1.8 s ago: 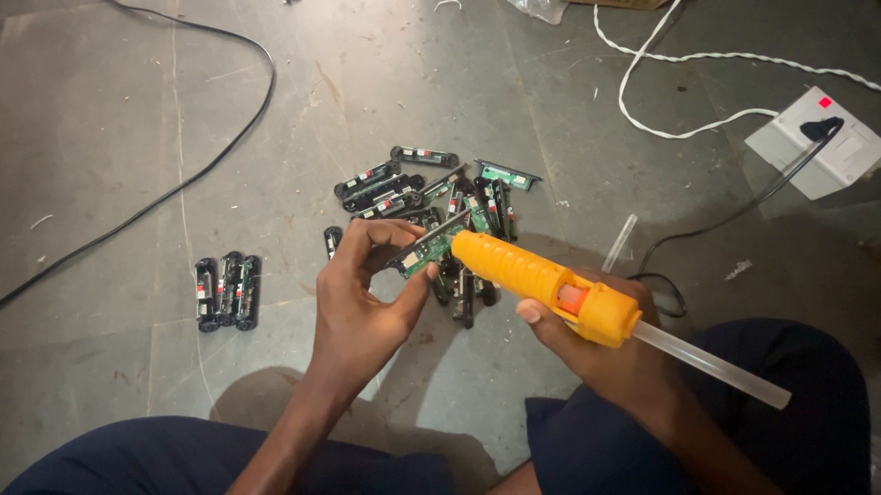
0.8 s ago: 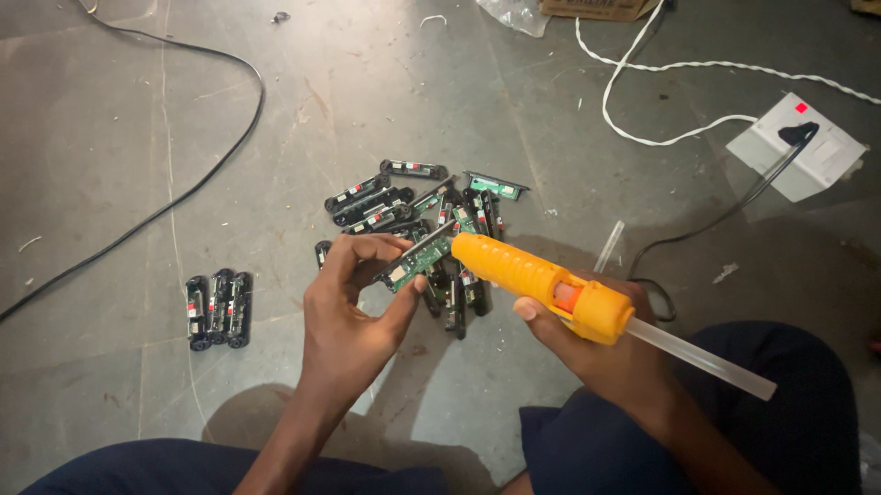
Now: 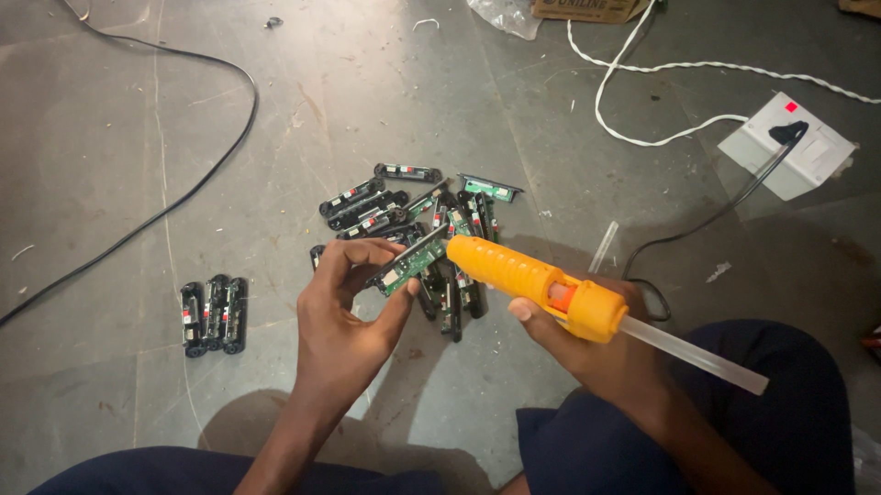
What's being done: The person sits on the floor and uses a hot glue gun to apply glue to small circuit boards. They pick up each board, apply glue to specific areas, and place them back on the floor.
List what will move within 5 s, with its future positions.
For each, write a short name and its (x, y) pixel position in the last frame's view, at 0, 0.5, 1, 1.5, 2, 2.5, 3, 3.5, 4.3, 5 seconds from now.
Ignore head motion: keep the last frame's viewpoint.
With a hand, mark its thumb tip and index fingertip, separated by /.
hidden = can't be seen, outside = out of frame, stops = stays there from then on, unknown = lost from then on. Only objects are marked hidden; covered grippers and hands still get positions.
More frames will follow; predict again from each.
yellow hot glue gun: (541, 285) (532, 298) (539, 292) (547, 288) (532, 293) (631, 227) (527, 332) (619, 238) (550, 279) (566, 271)
green circuit board with black panel: (407, 261) (410, 263) (410, 263) (411, 262) (392, 250) (382, 242) (365, 234) (352, 227) (385, 248) (390, 249)
left hand: (412, 282)/(388, 261) (414, 286)/(389, 261) (414, 286)/(389, 261) (411, 284)/(386, 260) (394, 274)/(364, 254) (383, 264)/(353, 246) (364, 254)/(334, 241) (346, 250)/(317, 237) (380, 265)/(369, 236) (381, 267)/(371, 238)
right hand: (517, 313)/(536, 304) (508, 331)/(530, 314) (512, 324)/(534, 306) (521, 318)/(542, 304) (514, 330)/(547, 315) (637, 232)/(603, 239) (520, 371)/(546, 344) (620, 266)/(592, 271) (533, 306)/(522, 309) (561, 289)/(549, 312)

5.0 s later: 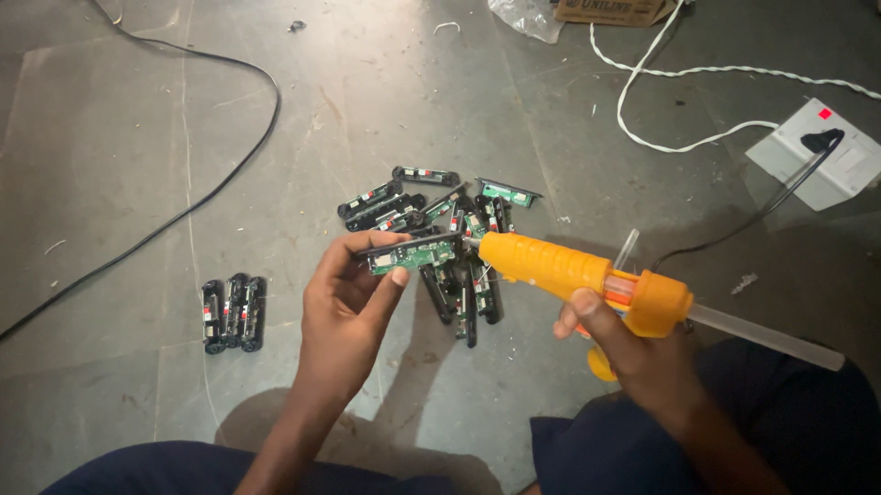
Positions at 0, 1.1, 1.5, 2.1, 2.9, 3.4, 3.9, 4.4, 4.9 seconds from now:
yellow hot glue gun: (589, 279) (574, 286) (574, 287) (561, 313) (585, 274) (587, 284) (571, 302) (564, 305) (560, 310)
green circuit board with black panel: (412, 253) (415, 257) (412, 255) (401, 246) (391, 259) (423, 265) (437, 281) (447, 287) (442, 290)
left hand: (402, 272)/(393, 242) (410, 277)/(401, 246) (405, 275)/(396, 242) (393, 268)/(383, 238) (374, 269)/(376, 254) (422, 293)/(415, 239) (454, 326)/(431, 252) (459, 331)/(433, 253) (462, 327)/(428, 254)
right hand: (584, 297)/(570, 320) (566, 309)/(560, 321) (564, 311)/(558, 324) (553, 338)/(547, 345) (581, 298)/(559, 301) (574, 305)/(556, 305) (565, 327)/(554, 333) (557, 332)/(551, 339) (550, 339)/(551, 331)

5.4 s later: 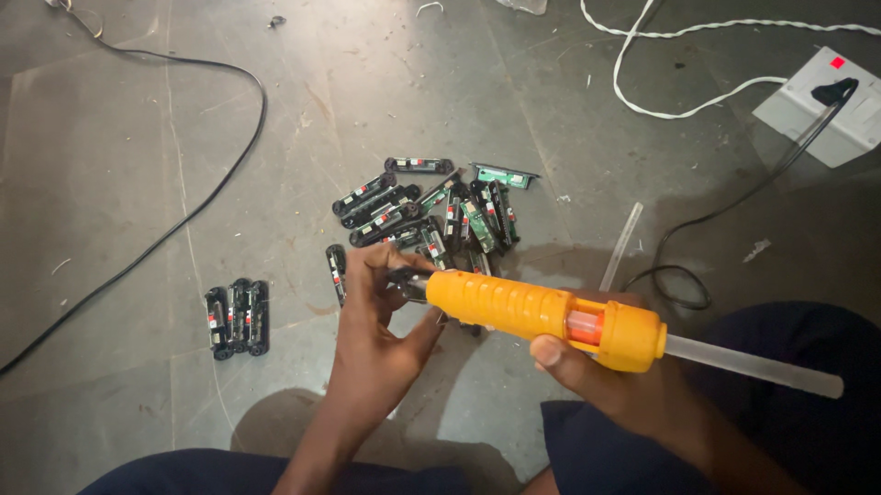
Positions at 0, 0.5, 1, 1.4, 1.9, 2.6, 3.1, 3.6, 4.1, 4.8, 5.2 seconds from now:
yellow hot glue gun: (552, 313) (550, 311) (555, 316) (552, 326) (546, 332) (555, 351) (635, 288) (666, 229) (556, 295) (548, 292) (545, 293)
green circuit board with black panel: (417, 287) (411, 288) (413, 284) (406, 284) (400, 283) (388, 280) (358, 261) (395, 266) (399, 271) (408, 274) (411, 277)
left hand: (447, 316)/(407, 257) (437, 308)/(408, 256) (430, 310)/(407, 263) (430, 299)/(400, 261) (427, 293)/(393, 265) (418, 284)/(380, 258) (397, 274)/(327, 234) (411, 275)/(371, 256) (417, 279)/(398, 248) (423, 284)/(409, 250) (428, 289)/(414, 252)
right hand: (542, 350)/(541, 347) (540, 341)/(538, 344) (551, 341)/(547, 364) (547, 352)/(545, 377) (543, 363)/(538, 377) (564, 357)/(537, 378) (697, 306)/(603, 336) (694, 227)/(639, 255) (539, 328)/(551, 317) (531, 324)/(539, 307) (527, 324)/(538, 306)

